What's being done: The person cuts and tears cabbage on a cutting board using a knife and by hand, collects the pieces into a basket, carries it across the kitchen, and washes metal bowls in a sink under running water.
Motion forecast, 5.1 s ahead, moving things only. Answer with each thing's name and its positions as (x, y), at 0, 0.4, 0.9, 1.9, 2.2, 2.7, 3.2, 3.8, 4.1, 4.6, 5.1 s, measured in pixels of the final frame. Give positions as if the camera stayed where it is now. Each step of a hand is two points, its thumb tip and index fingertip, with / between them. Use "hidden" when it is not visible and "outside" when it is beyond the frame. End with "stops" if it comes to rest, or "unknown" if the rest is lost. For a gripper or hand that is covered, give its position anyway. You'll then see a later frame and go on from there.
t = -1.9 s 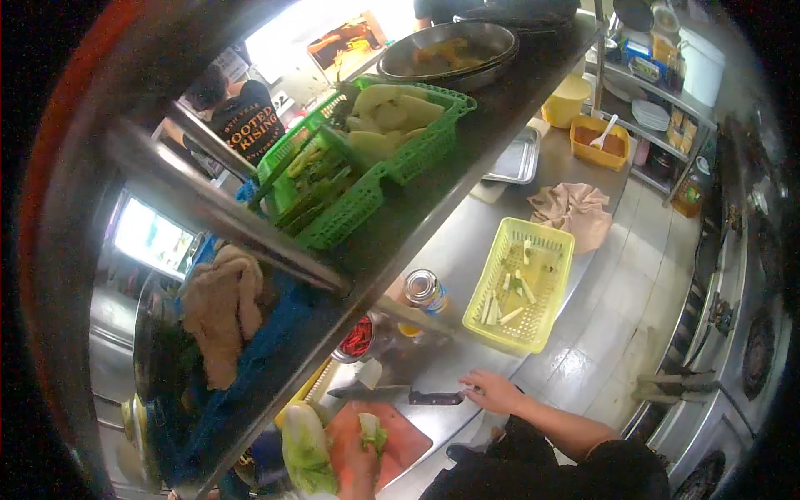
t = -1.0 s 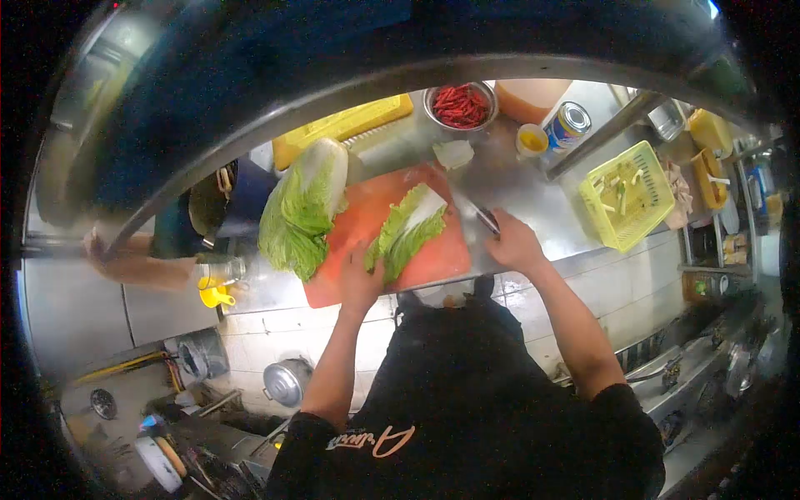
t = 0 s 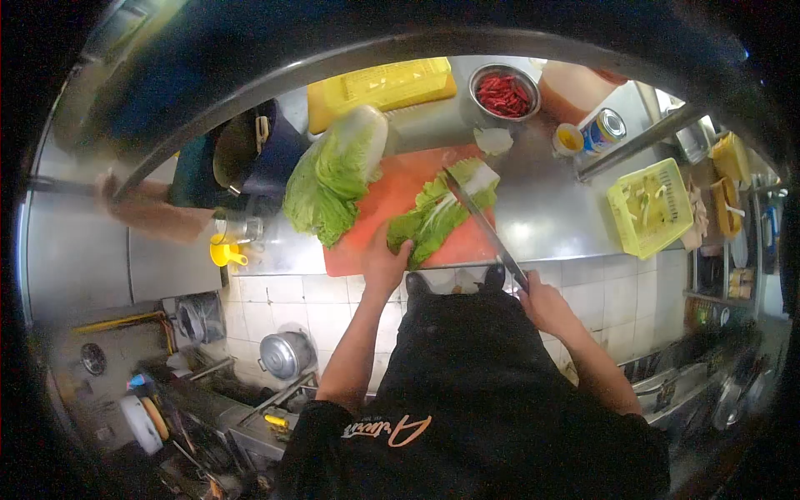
large black-handled kitchen knife: (488, 229) (463, 210) (467, 246) (547, 221) (535, 221) (486, 223) (445, 171) (483, 161) (513, 216) (484, 222) (479, 191)
large green cabbage leaf: (442, 210) (445, 206) (384, 79) stops
green cabbage leaf: hidden hidden hidden hidden hidden hidden hidden (422, 193) (461, 205) (447, 213) (451, 207)
left hand: (407, 242)/(389, 221) (410, 246)/(392, 221) (368, 220)/(363, 212) (411, 79)/(401, 72) (372, 83)/(358, 63) (330, 161)/(319, 150) (343, 161)/(337, 147) (414, 185)/(400, 167) (440, 236)/(419, 199) (412, 237)/(404, 214) (425, 235)/(418, 220)
right hand: (519, 289)/(529, 279) (511, 295)/(520, 273) (508, 298)/(517, 289) (557, 277)/(563, 265) (555, 280)/(561, 268) (522, 281)/(527, 262) (488, 242)/(492, 218) (500, 226)/(505, 209) (527, 260)/(532, 246) (513, 281)/(524, 274) (517, 280)/(525, 267)

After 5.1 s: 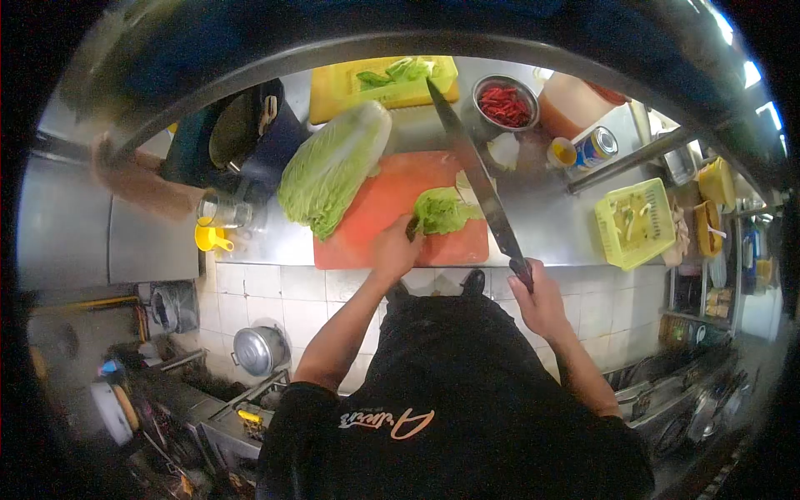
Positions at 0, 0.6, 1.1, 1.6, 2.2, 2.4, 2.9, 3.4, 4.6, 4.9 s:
large black-handled kitchen knife: (484, 190) (505, 211) (539, 225) (556, 226) (526, 229) (495, 229) (468, 188) (446, 157) (487, 230) (523, 228)
napa cabbage head: (334, 167) (334, 167) (334, 167) (334, 167) (334, 167) (351, 162) (363, 177) (365, 175) (345, 172) (345, 172)
green cabbage leaf: (446, 207) (457, 204) (493, 194) (502, 195) hidden hidden hidden hidden hidden hidden
left hand: (419, 233)/(412, 218) (456, 226)/(435, 184) (492, 203)/(488, 184) (506, 202)/(507, 186) (380, 77)/(365, 66) (354, 133)/(330, 121) (362, 175)/(349, 134) (353, 165)/(348, 134) (427, 236)/(428, 213) (428, 252)/(421, 228)
right hand: (511, 280)/(518, 268) (517, 272)/(523, 270) (541, 285)/(545, 287) (550, 289)/(551, 288) (534, 289)/(538, 286) (517, 290)/(523, 285) (499, 255)/(504, 246) (474, 222)/(481, 207) (513, 291)/(520, 282) (528, 273)/(533, 266)

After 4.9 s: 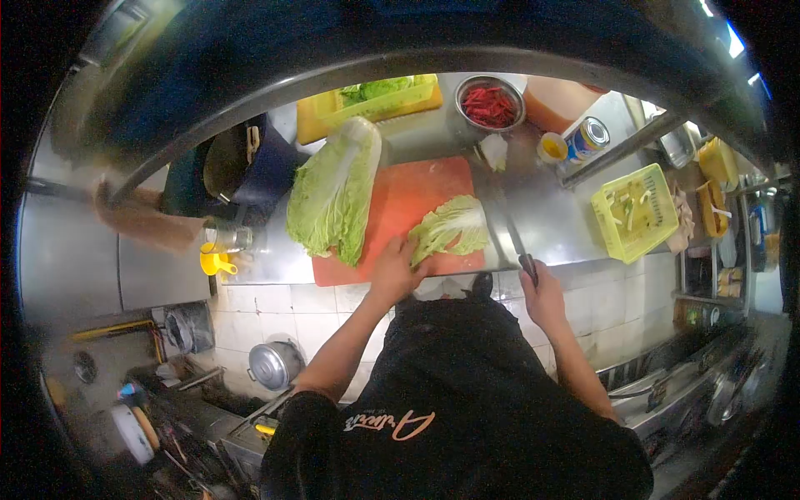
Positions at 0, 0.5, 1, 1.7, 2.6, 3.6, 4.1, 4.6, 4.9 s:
large black-handled kitchen knife: (515, 231) (473, 243) (488, 204) (536, 213) (469, 276) (367, 165) (494, 204) (513, 220) (521, 211)
napa cabbage head: (334, 190) (334, 190) (334, 190) (334, 190) (326, 180) (318, 177) (320, 184) stops
pale cabbage leaf: (449, 229) (440, 235) (447, 226) (474, 202) hidden hidden hidden hidden hidden
ragged cabbage leaf: hidden hidden hidden hidden hidden hidden (450, 207) (452, 224) (448, 228)
left hand: (423, 262)/(413, 239) (406, 267)/(398, 245) (426, 245)/(416, 233) (485, 221)/(478, 193) (334, 200)/(321, 169) (285, 153)/(279, 144) (437, 242)/(429, 224) (426, 253)/(416, 239) (426, 269)/(423, 260)
right hand: (523, 276)/(528, 269) (514, 296)/(525, 292) (515, 291)/(521, 277) (545, 275)/(548, 281) (516, 312)/(517, 300) (405, 211)/(413, 200) (507, 259)/(510, 251) (527, 299)/(535, 284) (525, 309)/(534, 293)

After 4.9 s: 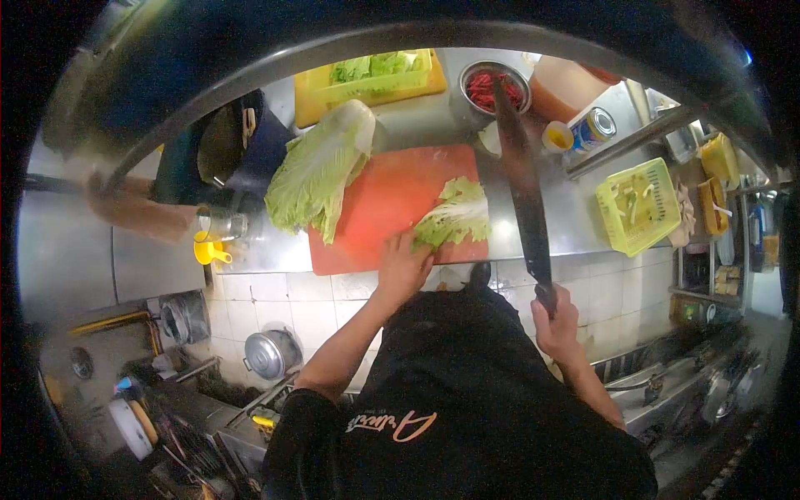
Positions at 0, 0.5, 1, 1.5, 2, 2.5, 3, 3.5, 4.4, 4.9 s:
large black-handled kitchen knife: (528, 200) (488, 232) (519, 207) (483, 245) (508, 193) (506, 194) (514, 203) (514, 203) (501, 190) (511, 199)
napa cabbage head: (320, 167) (320, 167) (320, 167) (320, 167) (320, 167) (320, 167) (320, 167) (320, 165) (341, 168) (379, 165)
ragged cabbage leaf: (454, 215) (421, 235) (377, 224) (370, 228) (345, 237) (345, 237) (381, 237) (534, 175) stops
left hand: (428, 257)/(425, 248) (399, 267)/(398, 256) (351, 236)/(347, 233) (346, 236)/(339, 222) (469, 216)/(460, 189) (403, 84)/(369, 69) (402, 221)/(395, 216) (340, 184)/(316, 160) (339, 150)/(317, 126) (392, 189)/(401, 158)
right hand: (530, 301)/(540, 284) (520, 288)/(532, 286) (536, 272)/(543, 270) (514, 289)/(524, 283) (543, 246)/(551, 233) (543, 252)/(552, 237) (489, 247)/(497, 214) (559, 210)/(568, 190) (539, 235)/(541, 211) (541, 241)/(544, 221)

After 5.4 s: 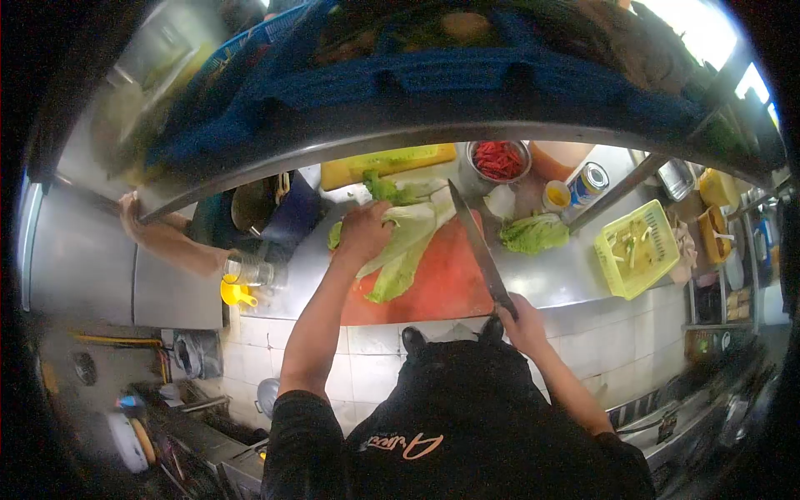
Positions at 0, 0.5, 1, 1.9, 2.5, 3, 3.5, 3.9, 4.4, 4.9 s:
large black-handled kitchen knife: (484, 256) (462, 232) (512, 251) (475, 258) (457, 274) (450, 297) (517, 265) (525, 287) (526, 290) (505, 294)
napa cabbage head: (400, 229) (390, 236) (370, 187) stops
white-stemmed cabbage leaf: hidden hidden (444, 245) (436, 260) (420, 273) (426, 266) (460, 235) (453, 227) (459, 214) hidden
left hand: (388, 223)/(384, 207) (376, 212)/(371, 195) (439, 252)/(437, 241) (423, 288)/(411, 260) (409, 302)/(394, 280) (398, 295)/(389, 281) (462, 265)/(458, 239) (443, 212)/(439, 198) (452, 208)/(447, 186) (381, 193)/(371, 160)
right hand: (503, 310)/(506, 296) (482, 288)/(485, 274) (517, 293)/(519, 284) (505, 325)/(509, 306) (497, 324)/(502, 312) (495, 333)/(497, 322) (532, 312)/(534, 310) (534, 329)/(537, 328) (534, 331)/(537, 330) (519, 335)/(523, 334)

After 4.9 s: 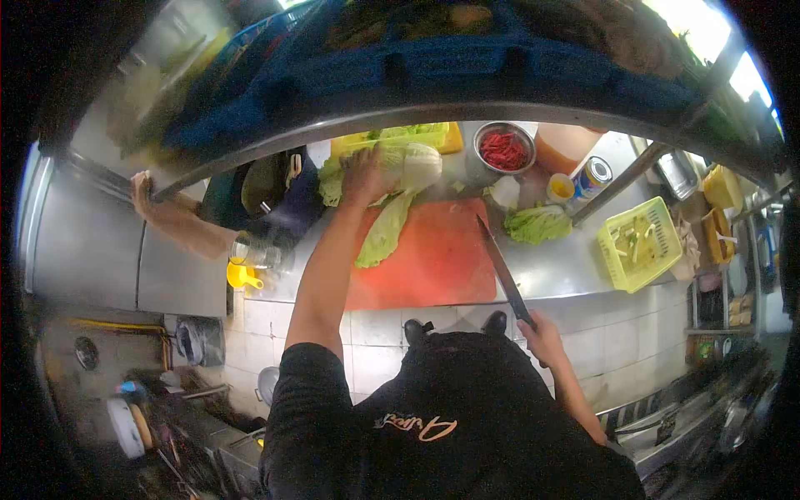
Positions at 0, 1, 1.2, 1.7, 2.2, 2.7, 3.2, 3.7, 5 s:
large black-handled kitchen knife: (508, 281) (496, 260) (461, 256) (455, 266) (516, 270) (522, 258) (478, 277) (471, 257) (542, 275)
napa cabbage head: (382, 171) (377, 198) stops
broad pale cabbage leaf: (385, 229) (389, 275) (381, 276) (369, 273) (452, 264) (457, 259) (440, 267) (432, 270) (481, 214)
left hand: (389, 179)/(380, 147) (388, 247)/(373, 222) (381, 244)/(372, 227) (376, 242)/(368, 225) (450, 234)/(441, 214) (437, 285)/(433, 267) (418, 288)/(411, 272) (408, 297)/(402, 283) (477, 221)/(473, 203)
right hand: (521, 323)/(525, 323) (508, 307)/(511, 299) (488, 305)/(489, 292) (483, 312)/(485, 299) (523, 309)/(527, 299) (520, 328)/(526, 311) (508, 321)/(517, 316) (503, 319)/(506, 305) (545, 316)/(547, 318)

